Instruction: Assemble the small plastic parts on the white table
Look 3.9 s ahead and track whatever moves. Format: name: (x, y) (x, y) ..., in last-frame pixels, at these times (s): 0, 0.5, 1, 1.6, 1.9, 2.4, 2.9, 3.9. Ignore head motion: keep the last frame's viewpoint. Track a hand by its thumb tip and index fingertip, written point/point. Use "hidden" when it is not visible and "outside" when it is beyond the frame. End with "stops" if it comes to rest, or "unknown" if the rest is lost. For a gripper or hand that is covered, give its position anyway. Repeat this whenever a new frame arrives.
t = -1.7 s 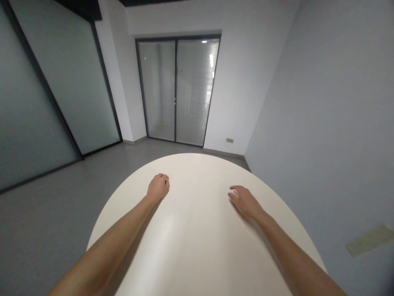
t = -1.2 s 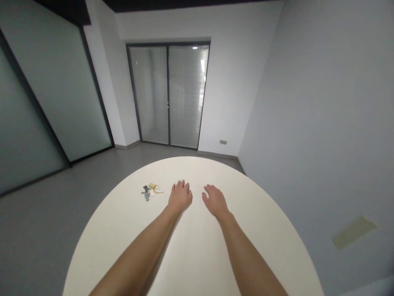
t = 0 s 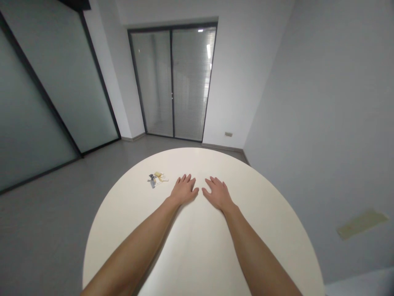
small white plastic parts: (165, 179) (165, 179) (165, 179) (165, 179) (165, 179) (166, 180) (198, 185) (199, 185)
left hand: (197, 190)/(196, 181) (197, 190)/(195, 182) (197, 190)/(196, 182) (197, 190)/(196, 182) (196, 188)/(194, 182) (188, 182)/(183, 176) (193, 188)/(201, 179) (198, 189)/(203, 180)

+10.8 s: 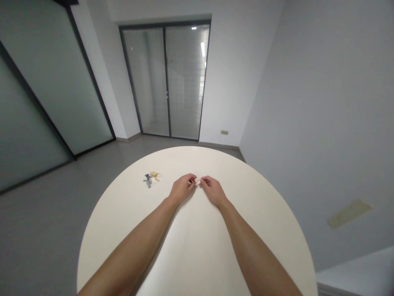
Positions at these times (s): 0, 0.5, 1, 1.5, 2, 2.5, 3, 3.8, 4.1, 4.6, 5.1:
right hand: (201, 180)/(199, 181) (202, 180)/(199, 182) (201, 180)/(199, 175) (201, 181)/(200, 178) (199, 182)/(199, 179) (200, 182)/(199, 177) (199, 183)/(197, 175) (197, 185)/(196, 172) (198, 186)/(195, 174) (198, 186)/(195, 174) (198, 186)/(192, 180)

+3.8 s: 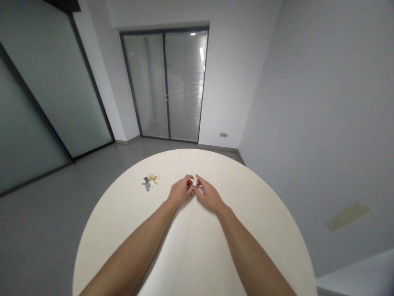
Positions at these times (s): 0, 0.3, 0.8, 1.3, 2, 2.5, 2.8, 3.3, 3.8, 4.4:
right hand: (196, 188)/(195, 175) (196, 188)/(194, 176) (197, 188)/(194, 177) (197, 189)/(191, 183) (199, 184)/(196, 185) (199, 183)/(196, 185) (199, 183)/(196, 184) (199, 184)/(196, 183) (198, 183)/(196, 188) (200, 182)/(196, 185)

